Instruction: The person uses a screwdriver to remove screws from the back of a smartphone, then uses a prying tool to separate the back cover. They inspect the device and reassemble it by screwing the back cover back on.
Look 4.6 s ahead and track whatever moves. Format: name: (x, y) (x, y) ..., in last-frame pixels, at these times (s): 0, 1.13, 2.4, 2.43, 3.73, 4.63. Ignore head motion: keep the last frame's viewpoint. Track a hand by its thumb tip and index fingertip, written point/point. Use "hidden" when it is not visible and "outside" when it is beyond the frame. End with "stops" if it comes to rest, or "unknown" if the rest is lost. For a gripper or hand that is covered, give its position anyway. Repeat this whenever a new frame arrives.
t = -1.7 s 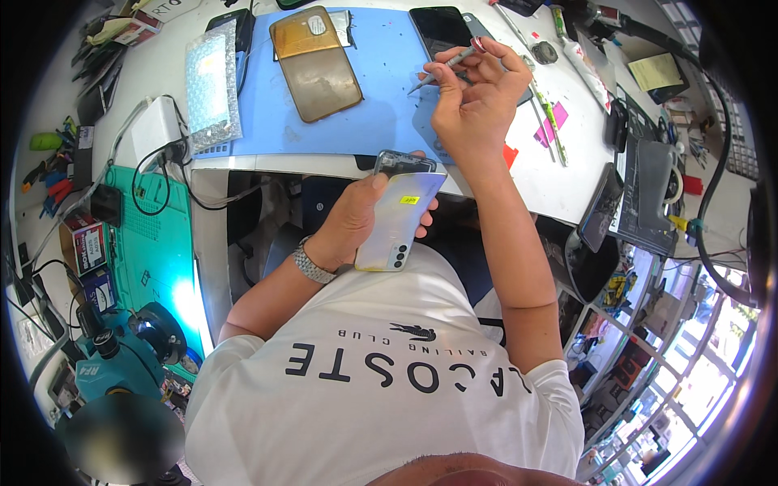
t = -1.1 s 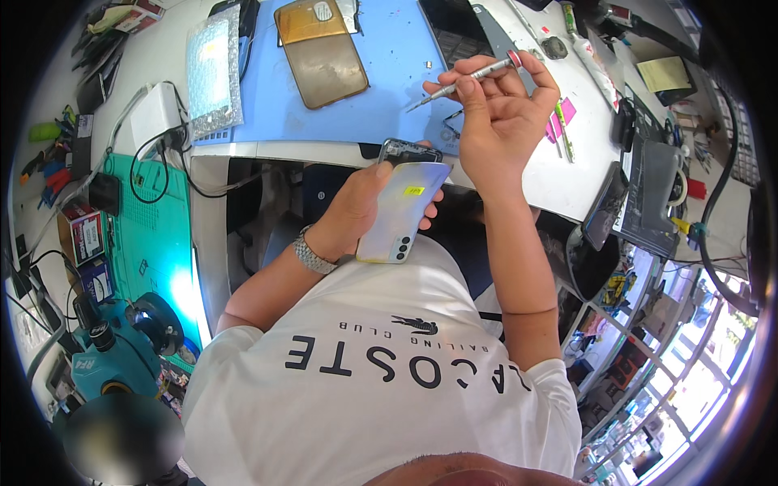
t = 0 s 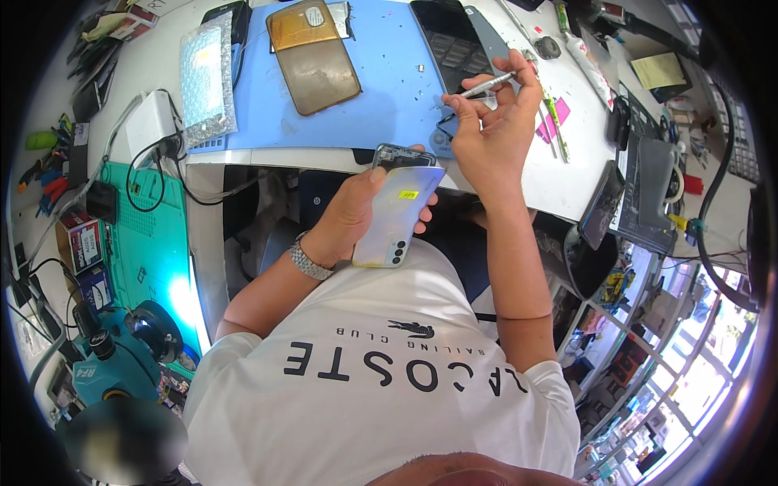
silver precision screwdriver with red cap: (478, 89) (452, 53) (496, 158) (496, 158) (493, 166) (468, 188)
left hand: (378, 162)/(421, 155) (378, 162)/(422, 154) (373, 172)/(417, 156) (373, 172)/(417, 156) (376, 170)/(416, 157) (381, 177)/(415, 155)
right hand: (455, 101)/(507, 55) (441, 55)/(483, 30) (484, 161)/(546, 142) (484, 161)/(546, 142) (477, 167)/(535, 154) (469, 198)/(484, 190)

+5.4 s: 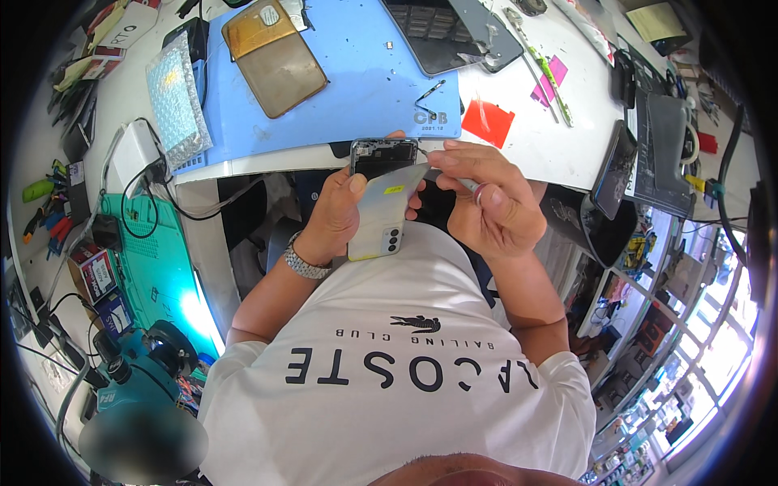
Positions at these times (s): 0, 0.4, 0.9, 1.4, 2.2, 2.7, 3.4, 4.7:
silver precision screwdriver with red cap: (456, 177) (486, 115) (473, 68) (507, 84) (478, 116) (469, 119) (466, 117) (461, 139)
right hand: (453, 185)/(460, 167) (467, 117)/(542, 96) (455, 70)/(519, 45) (488, 80)/(557, 69) (461, 116)/(540, 87) (439, 124)/(514, 91) (437, 124)/(512, 89) (436, 142)/(503, 105)

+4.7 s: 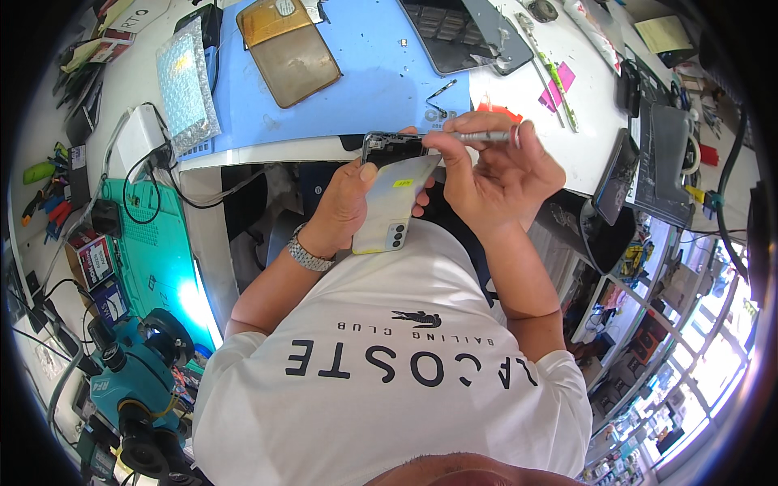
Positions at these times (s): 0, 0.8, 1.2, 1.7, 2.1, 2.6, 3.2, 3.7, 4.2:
silver smartphone with loose back cover: (390, 194) (389, 195) (389, 193) (389, 194) (389, 195) (371, 197) (376, 197) stops
silver precision screwdriver with red cap: (472, 137) (444, 157) (448, 172) (447, 175) (445, 177) (509, 117) (485, 121) (479, 120) (476, 125)
left hand: (369, 161)/(414, 140) (370, 158)/(413, 141) (368, 158)/(411, 137) (369, 162)/(408, 136) (366, 163)/(407, 135) (334, 164)/(388, 132) (344, 165)/(395, 136) (346, 177)/(398, 138) (351, 176)/(399, 139)
right hand: (446, 140)/(515, 107) (441, 174)/(444, 148) (449, 182)/(449, 154) (443, 185)/(444, 167) (441, 177)/(446, 163) (490, 115)/(559, 103) (467, 120)/(530, 101) (471, 118)/(527, 92) (466, 123)/(522, 95)

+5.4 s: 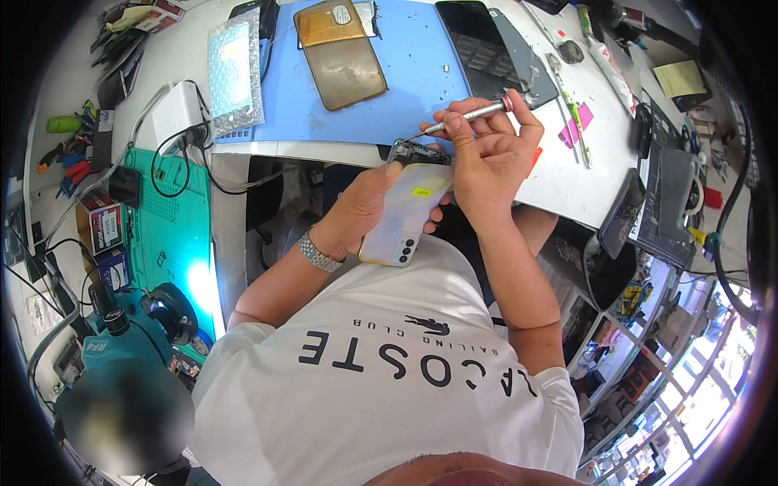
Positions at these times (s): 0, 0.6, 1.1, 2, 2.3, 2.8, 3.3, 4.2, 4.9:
silver precision screwdriver with red cap: (462, 118) (465, 123) (463, 131) (452, 151) (437, 169) (428, 162) (426, 160) (422, 162) (461, 168)
left hand: (392, 155)/(440, 177) (391, 156)/(438, 178) (391, 155)/(436, 178) (393, 159)/(432, 178) (397, 157)/(435, 177) (404, 159)/(440, 173) (405, 160)/(441, 177) (404, 163)/(439, 173) (396, 165)/(438, 157)
right hand: (451, 119)/(505, 91) (452, 124)/(513, 97) (449, 133)/(517, 105) (438, 149)/(488, 128) (432, 172)/(434, 156) (438, 170)/(440, 161) (447, 168)/(444, 159) (448, 167)/(432, 156) (470, 166)/(494, 152)

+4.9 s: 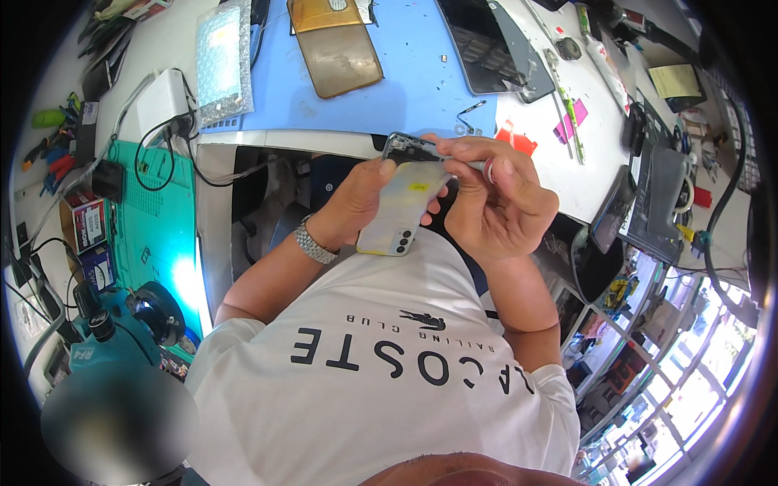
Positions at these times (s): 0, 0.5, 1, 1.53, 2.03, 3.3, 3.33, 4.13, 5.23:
silver smartphone with loose back cover: (402, 198) (399, 198) (400, 198) (399, 198) (396, 201) (375, 202) (373, 200) (373, 196) (406, 209)
silver precision screwdriver with red cap: (462, 162) (446, 172) (465, 163) (452, 180) (427, 183) (501, 201) (497, 197) (505, 182) (461, 206)
left hand: (392, 157)/(432, 149) (388, 157)/(429, 148) (382, 155)/(428, 159) (386, 157)/(428, 143) (390, 161)/(421, 145) (302, 178)/(385, 130) (299, 176)/(384, 129) (316, 156)/(390, 129) (419, 205)/(418, 176)
right hand: (469, 160)/(499, 147) (448, 177)/(453, 173) (459, 165)/(490, 150) (444, 189)/(443, 166) (422, 183)/(435, 175) (485, 193)/(552, 198) (484, 192)/(550, 197) (489, 180)/(538, 161) (448, 198)/(451, 186)

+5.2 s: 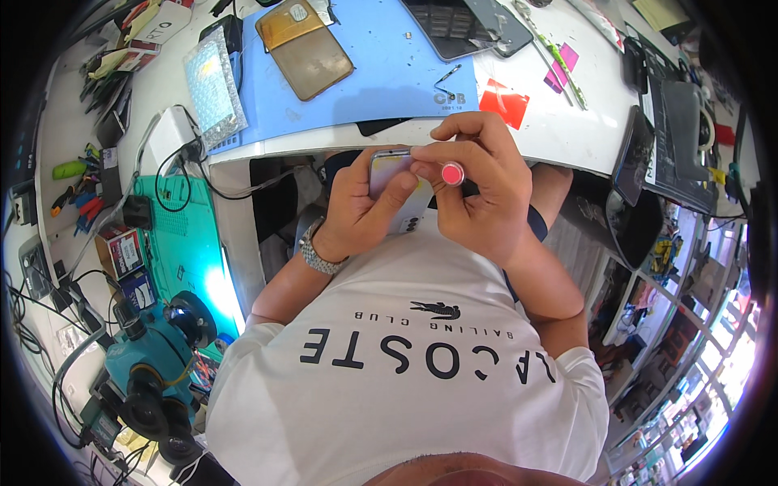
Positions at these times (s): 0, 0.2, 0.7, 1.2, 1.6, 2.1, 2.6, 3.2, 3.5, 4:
silver smartphone with loose back cover: (399, 186) (403, 182) (429, 190) (439, 187) (430, 188) (419, 179) stops
silver precision screwdriver with red cap: (447, 170) (444, 167) (485, 153) (476, 129) (449, 133) (529, 111) (487, 133) (471, 141) (484, 145) (483, 142)
left hand: (410, 179)/(407, 152) (416, 183)/(400, 142) (433, 202)/(405, 160) (443, 192)/(418, 167) (437, 185)/(414, 161) (428, 173)/(403, 154) stops
right hand: (435, 166)/(428, 152) (440, 172)/(433, 159) (462, 165)/(460, 154) (467, 158)/(469, 145) (463, 146)/(469, 136) (505, 111)/(550, 71) (472, 130)/(532, 111) (463, 140)/(507, 126) (471, 144)/(530, 134) (471, 141)/(531, 133)

